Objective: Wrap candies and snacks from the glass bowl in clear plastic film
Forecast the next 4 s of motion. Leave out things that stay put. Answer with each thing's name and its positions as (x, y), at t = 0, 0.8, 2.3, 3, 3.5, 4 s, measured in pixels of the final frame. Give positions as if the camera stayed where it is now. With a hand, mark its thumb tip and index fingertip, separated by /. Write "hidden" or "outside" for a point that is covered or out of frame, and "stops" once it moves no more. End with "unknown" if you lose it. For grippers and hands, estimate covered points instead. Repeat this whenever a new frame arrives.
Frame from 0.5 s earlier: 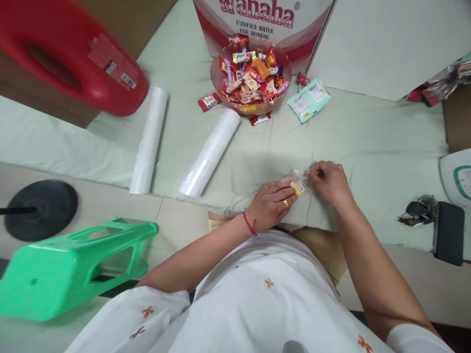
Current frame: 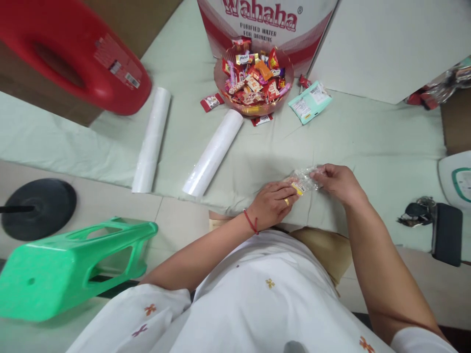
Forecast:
film-wrapped snack bundle: (300, 184) (289, 191) (289, 192) (285, 196) stops
left hand: (293, 202)/(302, 200) (284, 197)/(291, 197) (283, 211)/(294, 192) (269, 200)/(280, 188) (275, 209)/(289, 194) (262, 211)/(282, 195)
right hand: (310, 172)/(315, 174) (294, 193)/(288, 186) (300, 215)/(294, 196) (311, 216)/(303, 202) (312, 214)/(303, 199) (296, 215)/(287, 196)

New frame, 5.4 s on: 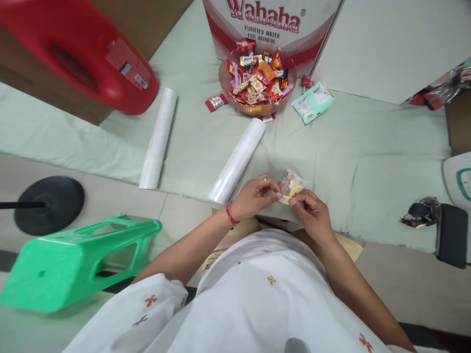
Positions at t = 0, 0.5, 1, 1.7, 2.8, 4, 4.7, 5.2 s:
left hand: (284, 192)/(277, 194) (285, 182)/(279, 188) (292, 206)/(293, 179) (289, 204)/(289, 197) (290, 198)/(289, 202) (285, 182)/(284, 185) (284, 182)/(282, 184) (281, 182)/(284, 184)
right hand: (292, 201)/(290, 205) (289, 201)/(290, 205) (296, 201)/(295, 198) (292, 203)/(288, 203) (300, 203)/(298, 197) (299, 187)/(299, 191) (304, 184)/(306, 189) (302, 188)/(298, 190)

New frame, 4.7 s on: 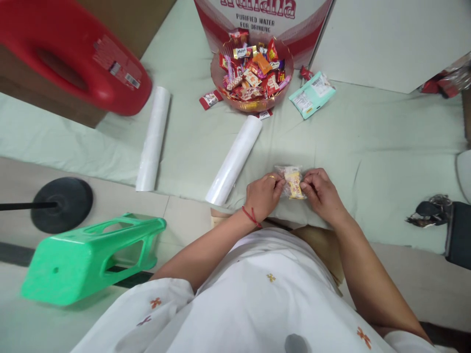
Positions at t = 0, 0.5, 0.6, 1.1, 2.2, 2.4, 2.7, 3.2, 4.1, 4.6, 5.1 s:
film-wrapped snack bundle: (291, 182) (288, 183) (288, 183) (290, 182) (289, 184) (289, 184) (305, 179) (293, 196) hidden hidden hidden
roll of clear plastic film: (234, 160) (234, 160) (234, 160) (234, 160) (234, 160) (234, 160) (234, 160) (234, 160) (234, 160) (234, 160) (259, 184)
left hand: (282, 181)/(280, 183) (279, 182)/(282, 184) (274, 182)/(279, 181) (274, 198)/(283, 182) (268, 197)/(272, 173) (267, 199)/(274, 177) (270, 195)/(268, 177) (294, 198)/(291, 193) (262, 204)/(265, 203) (211, 185)/(199, 169) (254, 209)/(252, 198)
right hand: (303, 184)/(305, 189) (300, 187)/(297, 189) (304, 188)/(298, 188) (301, 206)/(296, 186) (291, 211)/(306, 178) (292, 204)/(288, 181) (319, 185)/(311, 171) (303, 199)/(301, 192) unknown

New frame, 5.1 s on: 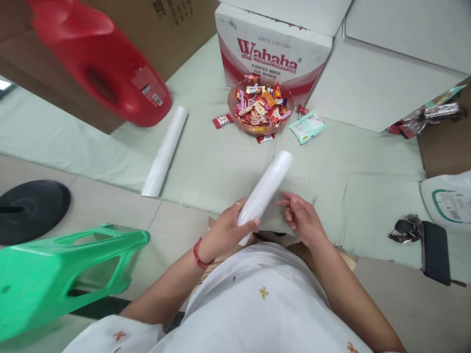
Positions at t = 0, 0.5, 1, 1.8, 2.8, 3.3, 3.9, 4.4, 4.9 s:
roll of clear plastic film: (263, 195) (284, 201) (289, 205) (291, 213) (288, 223) (285, 225) (286, 221) (286, 217) (288, 216)
left hand: (260, 217)/(256, 208) (283, 230)/(276, 217) (282, 238)/(276, 217) (276, 249)/(275, 223) (267, 260)/(272, 232) (262, 263)/(268, 236) (264, 257)/(268, 231) (272, 251)/(271, 229) unknown
right hand: (292, 197)/(282, 198) (286, 202)/(283, 204) (293, 195)/(296, 200) (305, 205)/(301, 209) (324, 206)/(312, 199) (318, 213)/(311, 201) (331, 202)/(309, 200) (308, 207)/(299, 212) (302, 208)/(295, 209)

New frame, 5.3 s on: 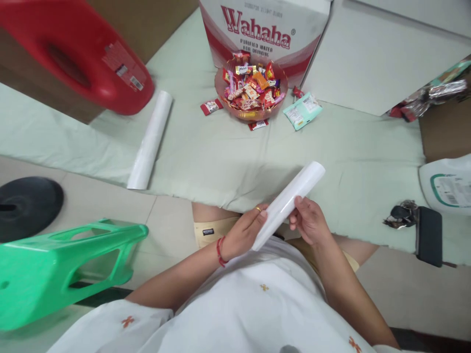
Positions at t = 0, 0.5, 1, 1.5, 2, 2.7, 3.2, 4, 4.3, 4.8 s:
left hand: (270, 210)/(277, 215) (274, 212)/(277, 219) (274, 211)/(278, 217) (274, 211)/(279, 217) (274, 212)/(279, 217) (272, 215)/(277, 218) (268, 210)/(275, 215) (262, 212)/(272, 219) (266, 217)/(273, 216) (265, 218)/(273, 219)
right hand: (296, 195)/(289, 206) (299, 193)/(296, 202) (312, 192)/(298, 204) (307, 197)/(295, 207) (303, 194)/(293, 206) (305, 193)/(291, 207) (302, 198)/(290, 206) (299, 199)/(286, 209) (289, 199)/(283, 209) (293, 208)/(286, 211)

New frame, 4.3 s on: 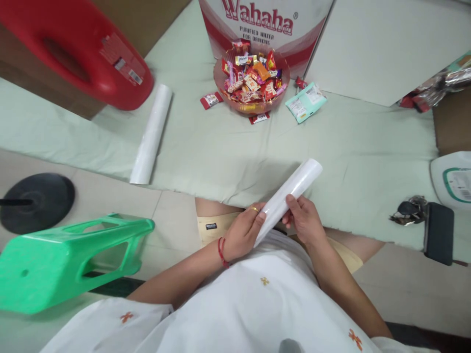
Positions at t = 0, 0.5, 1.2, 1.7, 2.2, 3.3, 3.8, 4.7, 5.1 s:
left hand: (266, 212)/(274, 212) (265, 213)/(274, 214) (262, 213)/(270, 215) (262, 210)/(271, 214) (262, 207)/(271, 212) (266, 205)/(275, 207) (268, 206)/(276, 205) (268, 202)/(276, 204) (267, 202)/(275, 205)
right hand: (290, 194)/(284, 205) (294, 204)/(288, 207) (302, 198)/(295, 201) (296, 198)/(291, 199) (292, 198)/(288, 195) (290, 191)/(288, 193) (295, 184)/(287, 191) (292, 189)/(287, 189) (289, 192)/(286, 187)

